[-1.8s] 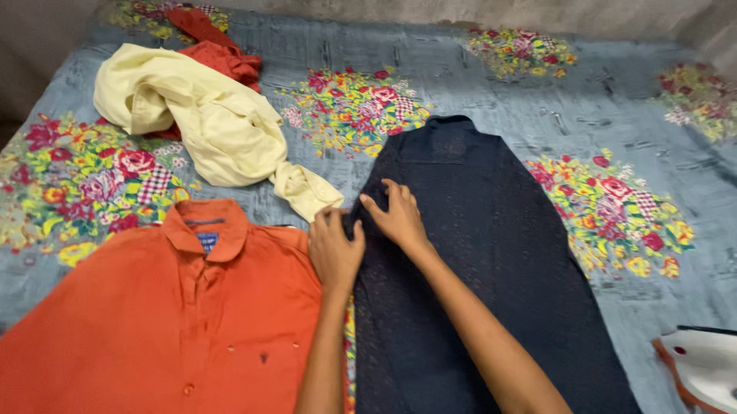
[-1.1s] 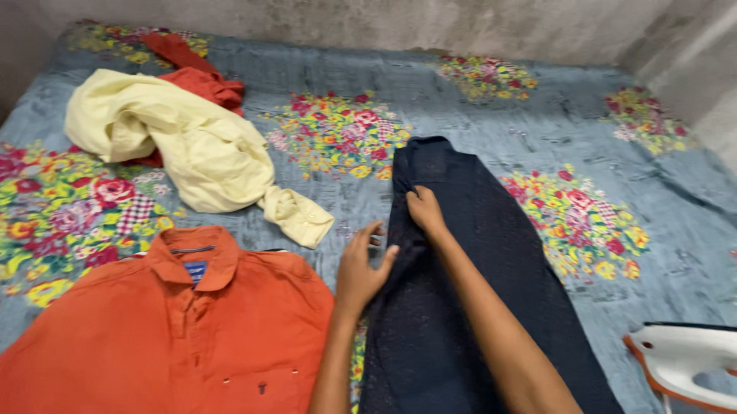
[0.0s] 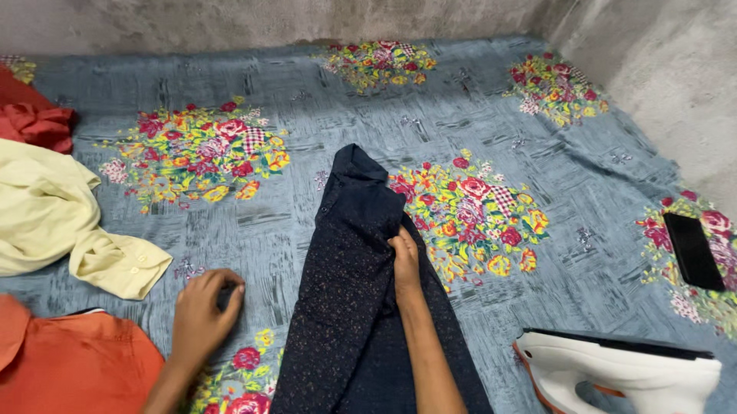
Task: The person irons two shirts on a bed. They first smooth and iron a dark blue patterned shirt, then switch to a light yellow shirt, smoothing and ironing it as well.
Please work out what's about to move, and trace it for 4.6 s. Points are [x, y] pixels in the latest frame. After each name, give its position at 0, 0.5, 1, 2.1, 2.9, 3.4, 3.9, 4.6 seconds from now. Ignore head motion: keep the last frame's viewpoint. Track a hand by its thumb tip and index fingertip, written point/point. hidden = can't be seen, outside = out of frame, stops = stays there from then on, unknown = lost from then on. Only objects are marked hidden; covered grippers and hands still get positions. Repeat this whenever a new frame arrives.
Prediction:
dark blue patterned shirt: [368, 320] [381, 294] [390, 294] outside outside outside [325, 316] [298, 309]
left hand: [240, 292]/[235, 286] [341, 170]/[341, 154] [364, 164]/[368, 158] outside unknown
right hand: [391, 239]/[382, 221] [423, 236]/[416, 215] [452, 248]/[450, 242] [733, 217]/[719, 209] outside [499, 279]/[477, 275] [414, 206]/[410, 197] [350, 175]/[360, 165]

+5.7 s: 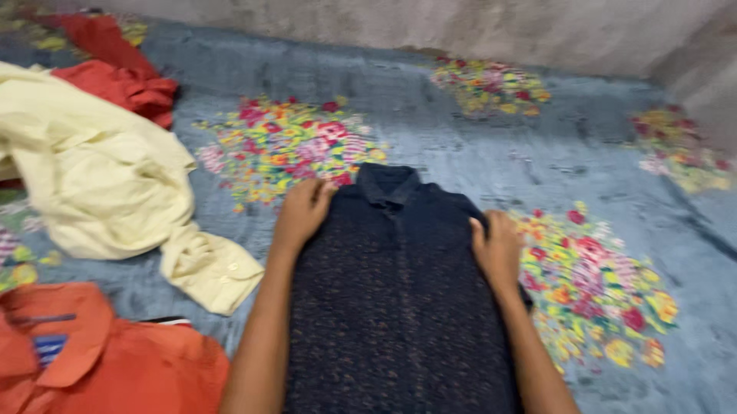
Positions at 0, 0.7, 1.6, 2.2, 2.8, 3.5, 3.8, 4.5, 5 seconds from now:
dark blue patterned shirt: [403, 334] [419, 340] [416, 393] outside outside outside outside outside outside
left hand: [328, 185]/[323, 186] [321, 222]/[314, 223] [319, 322]/[281, 283] outside outside outside outside outside outside
right hand: [470, 219]/[483, 218] [491, 207]/[501, 210] outside/[552, 389] outside outside outside outside outside outside

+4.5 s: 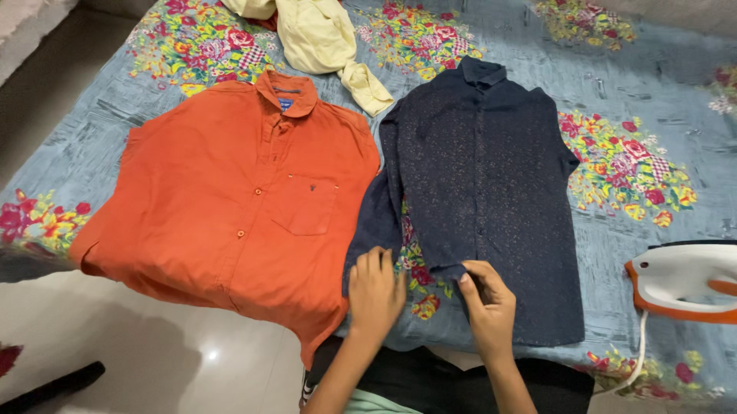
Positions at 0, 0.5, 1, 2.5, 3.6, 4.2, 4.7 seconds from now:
dark blue patterned shirt: [481, 201] [479, 204] [476, 206] [460, 205] [467, 197] [470, 202] [476, 207]
left hand: [403, 274]/[387, 251] [390, 268]/[381, 259] [394, 271]/[405, 263] [326, 285]/[322, 269] [367, 115]/[374, 106] [374, 223]/[379, 195] [427, 277]/[422, 236]
right hand: [462, 277]/[458, 266] [452, 277]/[448, 268] [431, 295]/[429, 286] [563, 333]/[576, 329] [403, 213]/[404, 189] [394, 311]/[393, 274] [483, 292]/[496, 263]

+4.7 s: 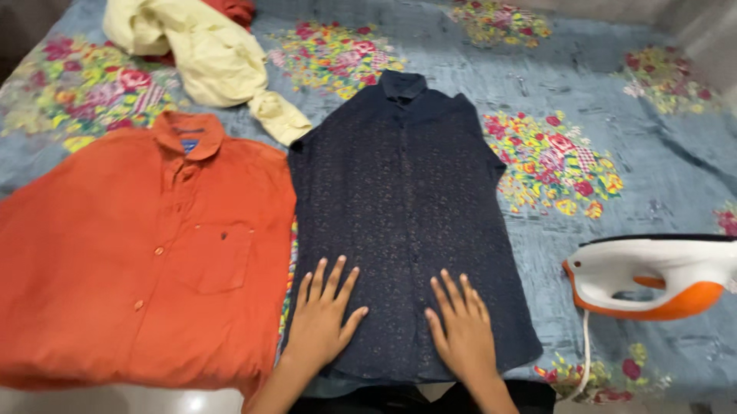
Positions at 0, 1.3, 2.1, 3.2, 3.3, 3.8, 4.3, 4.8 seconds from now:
dark blue patterned shirt: [405, 224] [389, 196] [395, 219] [401, 223] [401, 220] [410, 216] [399, 213] [414, 216]
left hand: [368, 308]/[356, 266] [457, 183]/[450, 155] [449, 220]/[443, 193] [274, 334]/[273, 317] [266, 333]/[266, 314] [298, 327]/[289, 311] [393, 389]/[390, 346] [372, 180]/[362, 151]
right hand: [428, 310]/[436, 277] [500, 162]/[503, 166] [491, 278]/[500, 255] [550, 348]/[548, 337] [551, 349]/[548, 341] [569, 358]/[580, 351] [435, 333]/[445, 299] [404, 224]/[415, 196]

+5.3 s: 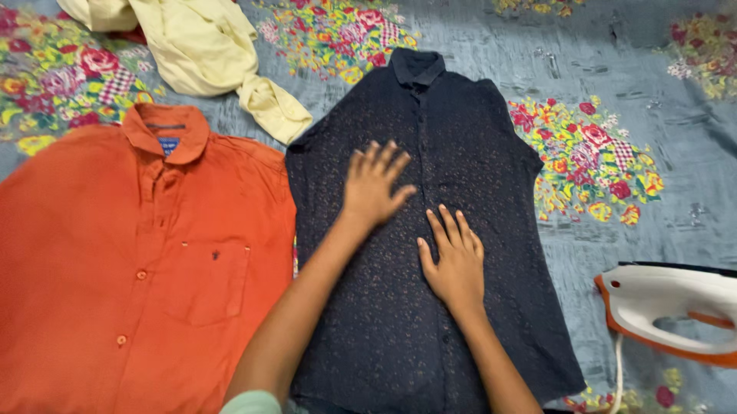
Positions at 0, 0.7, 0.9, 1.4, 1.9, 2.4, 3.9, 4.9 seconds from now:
dark blue patterned shirt: [424, 224] [420, 229] [423, 232] [410, 218] [414, 229] [423, 216] stops
white and orange iron: [679, 310] [679, 310] [679, 310] [679, 310] [679, 310] [695, 274] [513, 295] [505, 188]
left hand: [413, 191]/[403, 154] [386, 307]/[377, 259] [393, 397]/[384, 335] [487, 346]/[485, 293] [492, 351]/[486, 304] [525, 350]/[520, 302] [478, 347]/[471, 304] [456, 174]/[455, 145]
right hand: [422, 242]/[432, 213] [426, 276]/[437, 242] [439, 367]/[446, 327] [484, 237]/[487, 210] [513, 314]/[511, 283] [659, 296]/[686, 292] [517, 258]/[520, 271] [505, 143]/[514, 160]

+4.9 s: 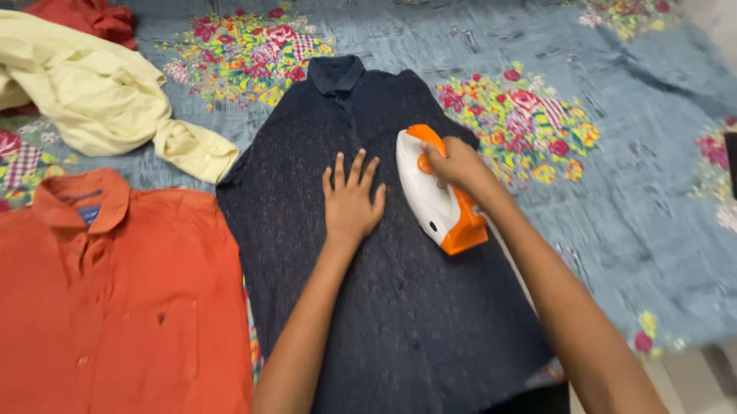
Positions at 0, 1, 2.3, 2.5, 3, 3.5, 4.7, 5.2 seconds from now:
white and orange iron: [439, 190] [396, 152] [433, 159] [437, 157] [444, 156] [441, 134] [453, 310] [436, 276]
left hand: [382, 189]/[374, 158] [352, 183]/[338, 154] [365, 183]/[353, 146] [397, 207]/[384, 175] [399, 211]/[386, 176] [400, 195]/[391, 161] [404, 335]/[382, 286] [405, 350]/[395, 300]
right hand: [423, 146]/[439, 160] [383, 115]/[398, 128] [420, 124]/[439, 128] [429, 118]/[446, 124] [427, 120]/[441, 139] [429, 96]/[442, 104] [432, 266]/[445, 268] [415, 228]/[431, 234]

